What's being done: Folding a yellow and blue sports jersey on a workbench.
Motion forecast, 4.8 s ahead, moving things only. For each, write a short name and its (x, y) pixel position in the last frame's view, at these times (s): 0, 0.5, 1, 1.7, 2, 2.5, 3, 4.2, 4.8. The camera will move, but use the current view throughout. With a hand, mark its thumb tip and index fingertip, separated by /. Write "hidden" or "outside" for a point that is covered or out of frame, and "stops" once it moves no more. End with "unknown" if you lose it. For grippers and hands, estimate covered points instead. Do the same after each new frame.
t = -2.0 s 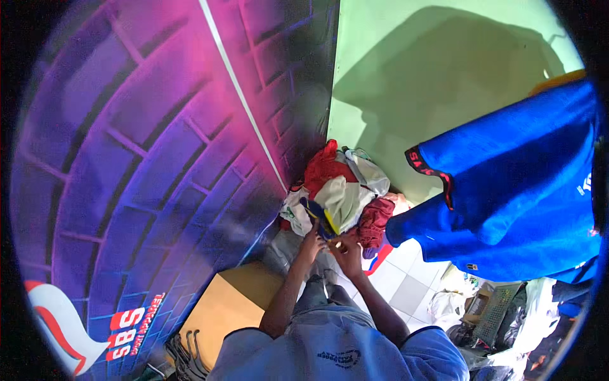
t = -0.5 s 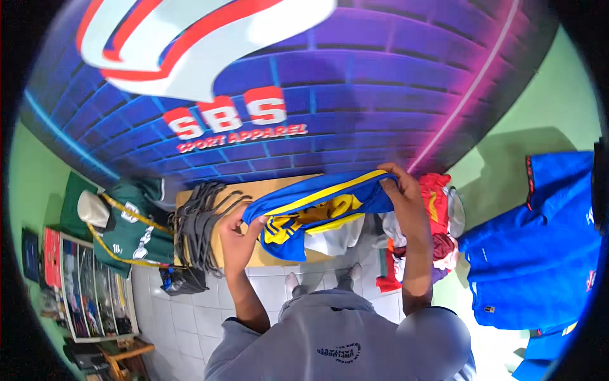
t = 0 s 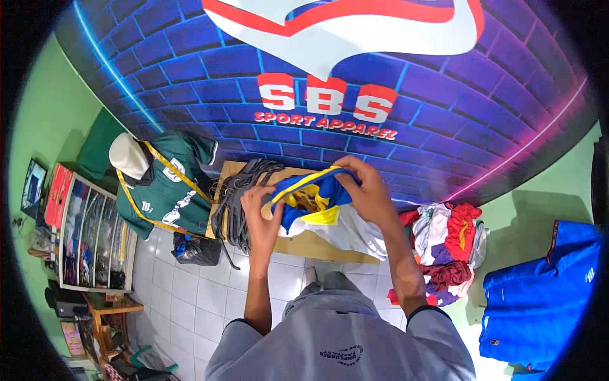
yellow and blue sports jersey: (316, 203) (306, 172) (297, 202) (290, 204) (292, 194) (310, 194) (305, 198) (305, 191) (313, 199)
left hand: (280, 199)/(275, 191) (293, 181)/(291, 177) (286, 188)/(292, 192) (271, 181)/(278, 185) (279, 179)/(277, 175) (297, 192)/(297, 192) (290, 186)/(291, 193) (298, 188)/(295, 186) (300, 184)/(305, 187)
right hand: (338, 177)/(335, 167) (293, 125)/(291, 118) (308, 199)/(310, 190) (300, 202)/(302, 196) (305, 197)/(308, 197) (321, 189)/(326, 188) (302, 206)/(310, 200) (313, 199)/(318, 198) (331, 189)/(333, 185)

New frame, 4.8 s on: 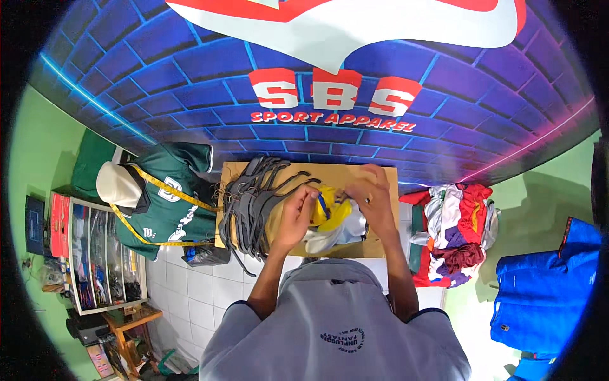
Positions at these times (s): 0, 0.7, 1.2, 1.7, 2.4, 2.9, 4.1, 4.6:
yellow and blue sports jersey: (329, 211) (322, 198) (333, 206) (319, 196) (355, 200) (353, 173) (324, 191) (318, 197)
left hand: (314, 196)/(319, 199) (300, 180)/(295, 175) (319, 207)/(320, 204) (296, 184)/(305, 184) (320, 209)/(314, 193) (341, 211)/(340, 203) (302, 176)/(310, 173) (329, 212)/(330, 214)
right hand: (347, 195)/(349, 191) (340, 194)/(338, 194) (353, 185)/(356, 183) (335, 218)/(342, 214) (369, 170)/(375, 164) (383, 139)/(389, 129) (346, 221)/(348, 211) (337, 214)/(339, 212)

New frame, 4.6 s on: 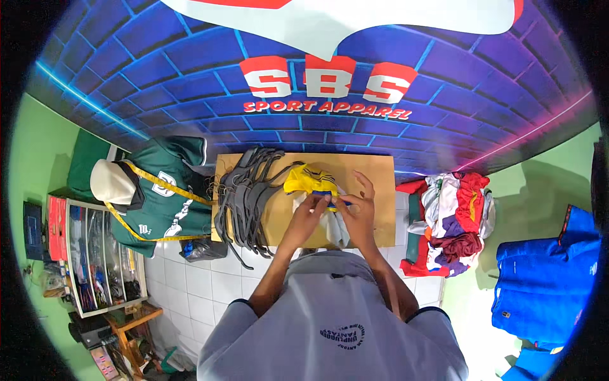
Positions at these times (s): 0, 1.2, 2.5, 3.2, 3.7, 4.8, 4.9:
yellow and blue sports jersey: (314, 187) (335, 206) (323, 199) (336, 210) (324, 194) (335, 205) (339, 201)
left hand: (325, 202)/(327, 204) (319, 197)/(318, 187) (306, 175)/(301, 163) (320, 194)/(326, 194) (301, 180)/(311, 179) (310, 203)/(296, 186) (322, 212)/(317, 195)
right hand: (333, 204)/(335, 201) (348, 178)/(343, 185) (336, 203)/(341, 202) (352, 181)/(360, 179) (335, 207)/(345, 200) (363, 167)/(363, 171) (361, 166)/(360, 171)

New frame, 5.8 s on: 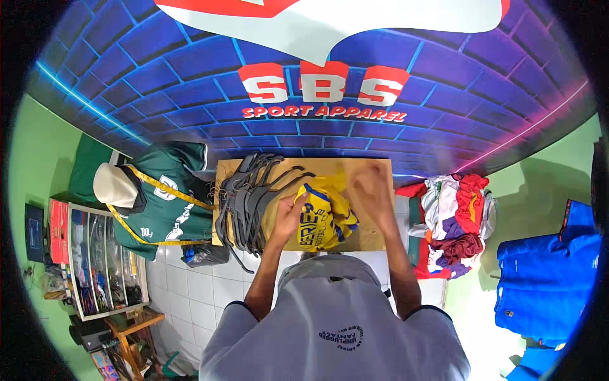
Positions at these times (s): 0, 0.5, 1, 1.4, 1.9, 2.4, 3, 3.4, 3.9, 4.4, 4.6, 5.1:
yellow and blue sports jersey: (324, 214) (306, 209) (297, 213) (288, 205) (322, 199) (344, 205) (322, 214) (320, 205) (340, 198) (340, 195) (331, 195) (313, 202)
left hand: (306, 198)/(313, 206) (278, 181)/(289, 188) (274, 185)/(287, 192) (248, 174)/(250, 187) (298, 206)/(294, 195) (307, 199)/(307, 192) (312, 175)/(320, 174) (310, 170)/(313, 158) (326, 218)/(319, 209) (261, 192)/(266, 188) (250, 177)/(256, 171) (284, 158)/(294, 153)
right hand: (352, 185)/(355, 177) (336, 208)/(337, 201) (310, 201)/(311, 195) (331, 209)/(331, 204) (340, 182)/(343, 191) (377, 163)/(377, 170) (345, 206)/(352, 195) (338, 193)/(341, 195) (372, 161)/(370, 167) (415, 151)/(413, 150) (408, 154)/(413, 149) (317, 201)/(321, 173)

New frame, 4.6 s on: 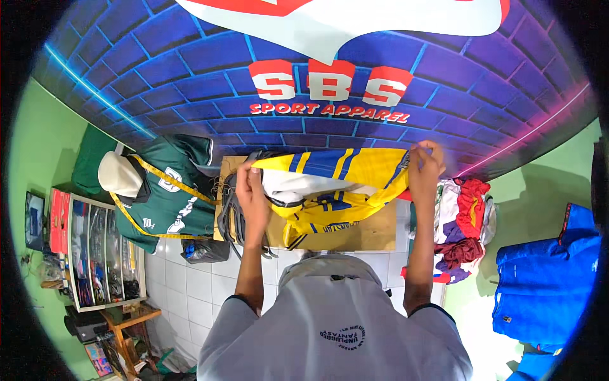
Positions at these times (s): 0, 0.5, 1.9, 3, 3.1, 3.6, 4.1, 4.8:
yellow and blue sports jersey: (333, 190) (314, 196) (317, 152) (344, 159) (344, 160) (350, 173) (352, 197) (348, 112)
left hand: (255, 170)/(261, 164) (289, 149)/(299, 145) (185, 96)/(182, 88) (195, 164)/(204, 145) (195, 156)/(202, 139) (162, 162)/(159, 162) (131, 157)/(127, 158) (165, 84)/(161, 87)
right hand: (409, 152)/(414, 148) (319, 197)/(324, 169) (427, 117)/(424, 105) (494, 131)/(486, 119) (500, 129)/(493, 116) (546, 144)/(540, 128) (573, 163)/(566, 145) (535, 103)/(527, 91)

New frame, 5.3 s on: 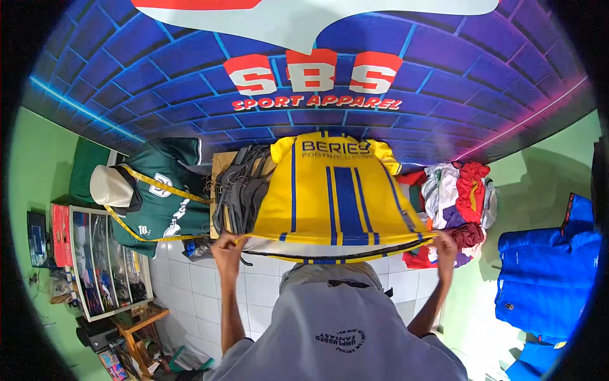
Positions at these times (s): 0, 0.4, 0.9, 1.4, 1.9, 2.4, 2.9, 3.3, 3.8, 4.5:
yellow and blue sports jersey: (338, 198) (331, 201) (322, 207) (332, 198) (330, 199) (332, 198) (330, 195) (331, 195) (329, 203) (329, 201)
left hand: (246, 240)/(242, 242) (269, 260)/(269, 257) (270, 280)/(271, 277) (280, 257)/(279, 254) (277, 255)/(276, 256) (292, 253)/(290, 253) (323, 210)/(321, 195) (310, 206)/(305, 192) (303, 222)/(297, 208) (320, 211)/(308, 194)
right hand: (434, 240)/(431, 232) (393, 255)/(394, 246) (374, 267)/(372, 265) (381, 247)/(380, 243) (373, 247)/(374, 245) (385, 240)/(387, 234) (331, 215)/(330, 200) (347, 215)/(349, 199) (347, 231)/(350, 217) (349, 215)/(349, 200)

